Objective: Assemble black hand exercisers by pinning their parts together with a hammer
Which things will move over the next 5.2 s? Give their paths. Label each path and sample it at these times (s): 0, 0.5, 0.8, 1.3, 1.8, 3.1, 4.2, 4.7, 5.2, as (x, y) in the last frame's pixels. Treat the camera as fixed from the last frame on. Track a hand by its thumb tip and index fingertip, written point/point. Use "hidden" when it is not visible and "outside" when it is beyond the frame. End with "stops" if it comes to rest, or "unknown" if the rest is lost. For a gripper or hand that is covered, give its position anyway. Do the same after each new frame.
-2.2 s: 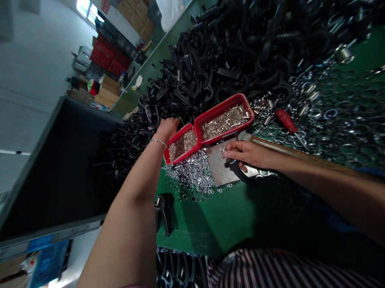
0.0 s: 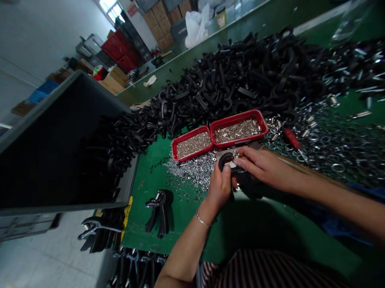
black exerciser handle with spring: (245, 176) (245, 182) (239, 175) (239, 175) (239, 175) (239, 175) (229, 166) (232, 170) (232, 170)
black hooked exerciser handle: (224, 162) (231, 166) (228, 167) (228, 167) (228, 167) (232, 160) (243, 169) stops
wooden-handled claw hammer: (292, 163) (292, 163) (292, 163) (292, 163) hidden (290, 166) (301, 180) stops
red-handled screwdriver: (293, 140) (293, 140) (293, 140) (293, 140) (293, 140) (293, 140) (293, 140) (290, 137) (277, 139)
left hand: (228, 165)/(230, 158) (250, 179)/(237, 165) (234, 149)/(226, 147) (224, 131)/(224, 131) (226, 131)/(226, 132) (234, 163)/(234, 165) (230, 171)/(222, 153) (238, 178)/(228, 164) (238, 176)/(231, 161)
right hand: (235, 160)/(239, 164) (238, 165)/(239, 165) (241, 129)/(242, 131) (236, 126)/(236, 127) (247, 147)/(247, 150) (272, 159)/(280, 157) (291, 152)/(287, 151) (295, 140)/(302, 142) unknown

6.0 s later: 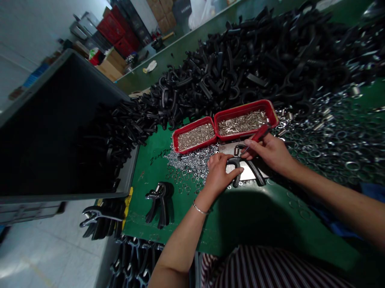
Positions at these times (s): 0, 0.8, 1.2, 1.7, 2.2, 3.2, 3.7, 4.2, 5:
black hooked exerciser handle: (251, 164) (249, 162) (249, 166) (250, 171) (250, 169) (250, 169) (250, 169) (250, 169) (253, 174)
red-handled screwdriver: (258, 135) (276, 98) (297, 126) (296, 129) stops
left hand: (243, 169)/(234, 157) (241, 167)/(232, 155) (228, 163)/(226, 152) (239, 162)/(232, 159) (211, 143)/(214, 140) (188, 137)/(190, 138) (189, 136)/(190, 135) (218, 154)/(219, 154) (235, 161)/(234, 161)
right hand: (245, 142)/(245, 143) (266, 103)/(258, 115) (291, 122)/(309, 127) (245, 162)/(242, 156) (241, 153)/(237, 151) (201, 133)/(201, 133) (242, 159)/(242, 160) (243, 160)/(241, 162) (245, 163)/(242, 164)

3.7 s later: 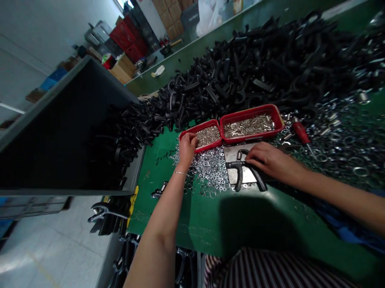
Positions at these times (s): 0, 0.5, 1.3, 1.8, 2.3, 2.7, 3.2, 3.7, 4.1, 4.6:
black hooked exerciser handle: (254, 172) (254, 172) (258, 177) (256, 169) (261, 168) (261, 172) stops
wooden-handled claw hammer: (307, 175) (307, 175) (307, 175) (307, 175) (321, 171) (324, 160) (314, 178) (302, 171) (292, 176) (310, 180)
left hand: (195, 137)/(196, 136) (224, 156)/(225, 156) (240, 163)/(239, 164) (242, 164)/(241, 163) (247, 173)/(243, 162) (227, 154)/(225, 150) (196, 137)/(198, 138) (194, 136)/(196, 135) (190, 136)/(191, 134) (237, 151)/(239, 151)
right hand: (248, 161)/(247, 162) (248, 162)/(246, 164) (250, 166)/(247, 166) (275, 165)/(264, 160) (297, 169)/(291, 158) (300, 163)/(303, 156) (278, 155)/(278, 167) (277, 171)/(275, 172) (263, 169)/(270, 177) (278, 156)/(274, 168)

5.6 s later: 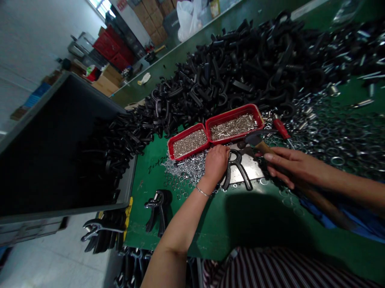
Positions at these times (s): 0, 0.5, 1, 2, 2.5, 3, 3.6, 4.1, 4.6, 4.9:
black exerciser handle with spring: (227, 175) (226, 175) (227, 165) (157, 198) (149, 216) stops
black hooked exerciser handle: (242, 169) (240, 168) (242, 171) (171, 200) (159, 213) stops
wooden-handled claw hammer: (286, 169) (278, 147) (270, 152) (285, 167) (286, 167) (298, 171) (294, 169) stops
left hand: (229, 150)/(228, 151) (230, 164)/(226, 156) (236, 176)/(231, 167) (164, 210)/(161, 207) (179, 202)/(180, 194) (195, 185)/(196, 183) (193, 186)/(195, 184) (227, 173)/(225, 170) (232, 172)/(228, 170) (233, 175)/(228, 174)
right hand: (265, 156)/(268, 166) (261, 145)/(263, 151) (245, 149)/(249, 150) (279, 176)/(272, 164) (267, 180)/(260, 168) (297, 169)/(287, 163) (313, 113)/(321, 110) (236, 170)/(241, 165) (236, 169)/(234, 166) (237, 173)/(233, 168)

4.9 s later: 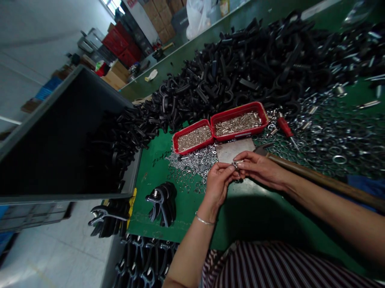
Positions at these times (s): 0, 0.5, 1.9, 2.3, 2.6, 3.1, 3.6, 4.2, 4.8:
small steel coil spring: (236, 165) (221, 171) (234, 182) (221, 167) (218, 171) (217, 166) (216, 166) (216, 165) (240, 162)
black slotted exerciser handle: hidden hidden hidden hidden hidden hidden hidden (134, 153) (212, 175)
left hand: (236, 167)/(231, 168) (216, 171)/(215, 170) (231, 185)/(233, 182) (205, 187)/(207, 179) (140, 175)/(133, 171) (117, 160)/(100, 160) (119, 155)/(109, 154) (137, 145)/(144, 148) (222, 174)/(217, 165)
right hand: (240, 166)/(236, 162) (228, 171)/(223, 170) (235, 176)/(233, 179) (218, 171)/(220, 167) (216, 174)/(216, 169) (215, 169)/(216, 164) (214, 170)/(215, 164) (215, 169)/(215, 163) (236, 162)/(237, 158)

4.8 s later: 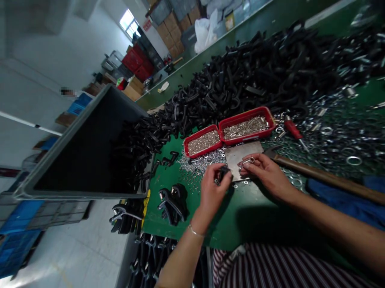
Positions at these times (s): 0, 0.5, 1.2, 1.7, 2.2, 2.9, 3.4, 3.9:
small steel coil spring: (248, 162) (260, 155) (253, 165) (252, 164) (219, 150) (215, 151) (225, 156) (226, 155)
black slotted exerciser handle: (221, 174) (268, 186) (238, 171) (258, 183) (227, 162) (224, 160) (237, 163) (238, 162)
left hand: (230, 173)/(226, 165) (270, 189)/(265, 183) (248, 174)/(239, 166) (264, 179)/(264, 177) (226, 152)/(225, 157) (223, 149)/(226, 151) (233, 154)/(236, 155) (233, 154)/(236, 155)
right hand: (244, 162)/(245, 159) (258, 156)/(256, 155) (251, 166)/(250, 164) (251, 169)/(249, 168) (266, 145)/(266, 148) (268, 136)/(269, 136) (242, 159)/(242, 160) (243, 163)/(238, 160)

